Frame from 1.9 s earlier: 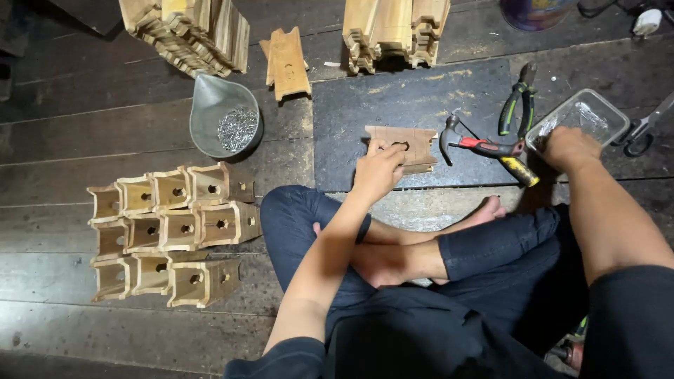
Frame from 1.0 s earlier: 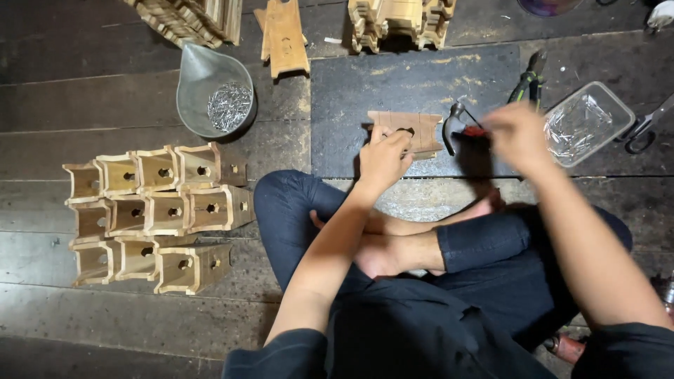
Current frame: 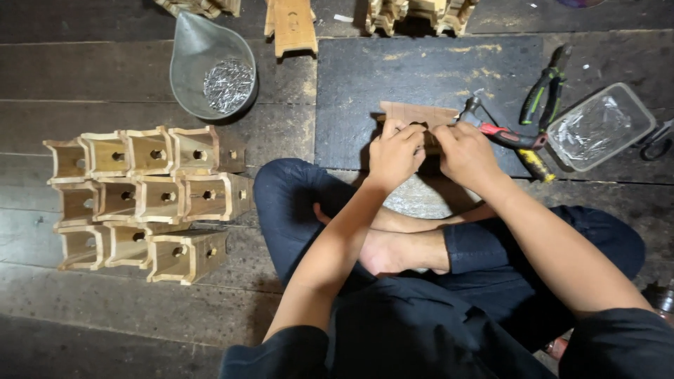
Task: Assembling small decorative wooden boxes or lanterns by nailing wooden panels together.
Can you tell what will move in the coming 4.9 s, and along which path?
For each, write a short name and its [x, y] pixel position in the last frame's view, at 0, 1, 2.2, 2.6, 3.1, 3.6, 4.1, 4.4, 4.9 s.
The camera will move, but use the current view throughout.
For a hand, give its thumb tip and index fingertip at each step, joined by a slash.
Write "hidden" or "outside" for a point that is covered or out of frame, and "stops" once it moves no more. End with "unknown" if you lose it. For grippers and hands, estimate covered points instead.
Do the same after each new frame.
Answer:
claw hammer with red and black handle: [492, 130] [492, 130] [488, 132] [486, 122] [490, 128] [458, 166] [476, 153] [472, 156] [460, 160]
small metal nail: [433, 131] [451, 143] hidden hidden hidden hidden hidden hidden hidden
right hand: [443, 149]/[437, 137] [453, 148]/[451, 137] [499, 158]/[506, 132] [482, 144]/[499, 132] [490, 145]/[481, 143] [461, 177]/[462, 158] [471, 171]/[476, 153] [473, 171]/[477, 153] [462, 176]/[464, 158]

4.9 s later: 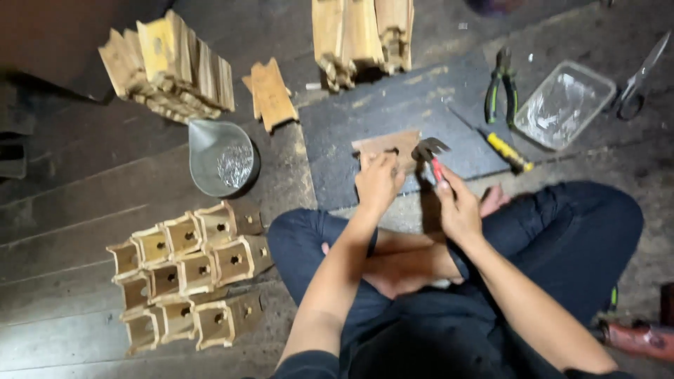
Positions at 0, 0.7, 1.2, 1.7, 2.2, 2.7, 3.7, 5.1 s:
wooden box with keyhole cutouts: [390, 154] [389, 150] [389, 154] [396, 159] [390, 154] [399, 147] [411, 128] [411, 127]
claw hammer with red and black handle: [437, 171] [448, 174] [432, 181] [465, 148] [444, 138] [441, 145] stops
left hand: [403, 173]/[395, 171] [402, 169]/[394, 167] [402, 170]/[399, 157] [396, 178]/[395, 173] [389, 190]/[386, 147] [386, 165]/[375, 153] [377, 119]/[386, 123] [388, 112]/[386, 124]
right hand: [442, 184]/[439, 167] [450, 190]/[451, 176] [438, 193]/[434, 184] [467, 164]/[468, 146] [443, 155]/[435, 122] [430, 159]/[428, 155] [429, 155]/[440, 154] [431, 156]/[430, 139]

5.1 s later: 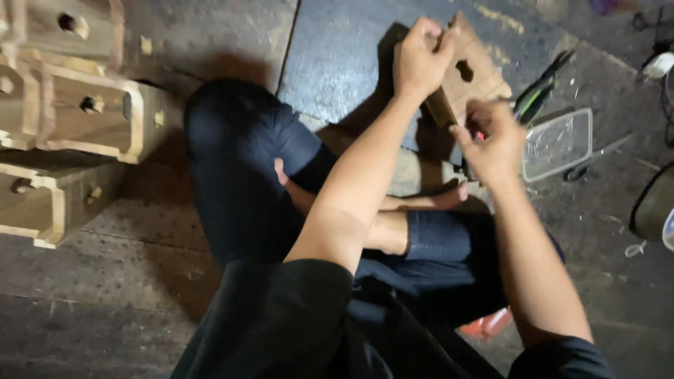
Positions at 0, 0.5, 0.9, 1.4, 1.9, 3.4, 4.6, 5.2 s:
small metal nail: hidden hidden hidden hidden hidden [483, 98] hidden [464, 103]
right hand: [455, 127]/[472, 109] [456, 123]/[467, 126] [464, 143]/[483, 121] [515, 150]/[524, 155] [538, 155]/[538, 156] [496, 102]/[494, 103] [466, 112]/[487, 84] [466, 122]/[477, 123]

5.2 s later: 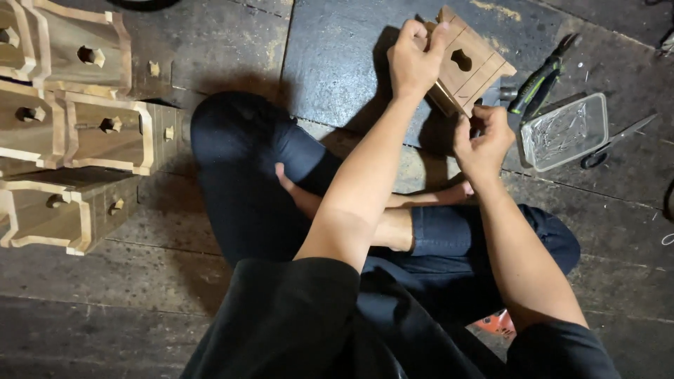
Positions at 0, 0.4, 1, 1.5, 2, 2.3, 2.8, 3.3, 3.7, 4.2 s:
claw hammer with red and black handle: [487, 107] [487, 107] [487, 107] [487, 107] [487, 107] [487, 107] [487, 107] [487, 107] [487, 107] [516, 109]
left hand: [445, 26]/[425, 47] [441, 27]/[426, 48] [448, 41]/[429, 37] [452, 40]/[427, 40] [444, 33]/[425, 40] [445, 32]/[426, 38] [446, 33]/[428, 38] [447, 33]/[431, 37] stops
right hand: [465, 116]/[476, 116] [467, 115]/[488, 112] [457, 117]/[461, 115] [462, 110]/[471, 125] [456, 110]/[468, 124] [445, 122]/[464, 121] [458, 117]/[467, 121] [496, 121]/[504, 121] [470, 157]/[503, 127] [521, 132]/[535, 108]

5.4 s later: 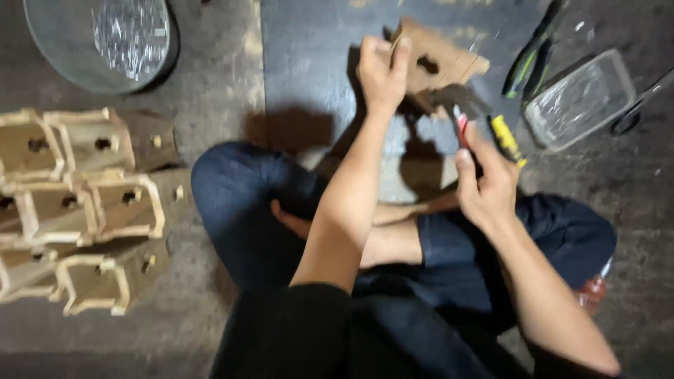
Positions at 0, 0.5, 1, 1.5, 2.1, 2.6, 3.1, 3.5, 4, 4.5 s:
wooden box with keyhole cutouts: [430, 68] [428, 68] [430, 66] [428, 68] [395, 69] [403, 78] [405, 77] [417, 86] [423, 91] [424, 84]
claw hammer with red and black handle: [463, 128] [461, 133] [477, 129] [460, 137] [501, 145] [447, 153] stops
small metal nail: hidden hidden hidden hidden hidden hidden hidden hidden [584, 77] [429, 97]
left hand: [404, 44]/[387, 52] [402, 45]/[385, 56] [405, 40]/[387, 53] [403, 45]/[387, 56] [387, 29]/[372, 31] [401, 130]/[404, 65] [398, 130]/[384, 58] [387, 131]/[399, 57] [391, 131]/[394, 59] [398, 132]/[385, 44]
right hand: [464, 154]/[468, 129] [459, 159]/[465, 135] [473, 159]/[475, 137] [459, 158]/[457, 135] [499, 170]/[508, 145] [535, 118]/[551, 105] [536, 113]/[553, 115] [556, 101]/[557, 93] [590, 78]/[588, 79] [438, 107]/[428, 95]

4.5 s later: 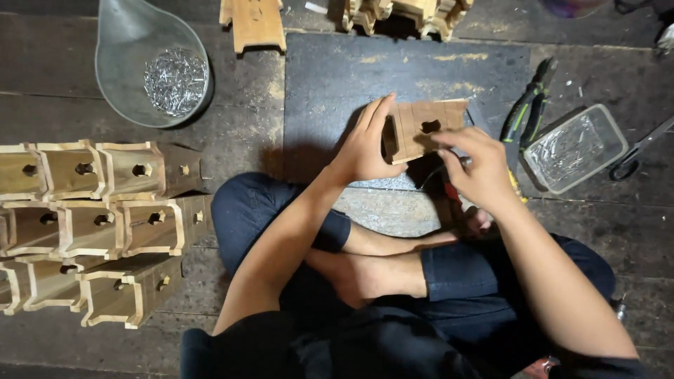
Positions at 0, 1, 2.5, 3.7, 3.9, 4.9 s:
claw hammer with red and black handle: [451, 191] [451, 191] [451, 191] [451, 191] [448, 185] [446, 176]
small metal nail: [432, 141] [403, 150] hidden hidden hidden hidden
left hand: [404, 171]/[393, 95] [405, 168]/[397, 98] [403, 164]/[395, 93] [411, 154]/[397, 97] [413, 151]/[395, 100] [411, 152]/[391, 111]
right hand: [440, 150]/[431, 139] [417, 146]/[407, 150] [411, 154]/[413, 126] [433, 228]/[444, 181] [440, 237]/[453, 195] [432, 194]/[442, 172]

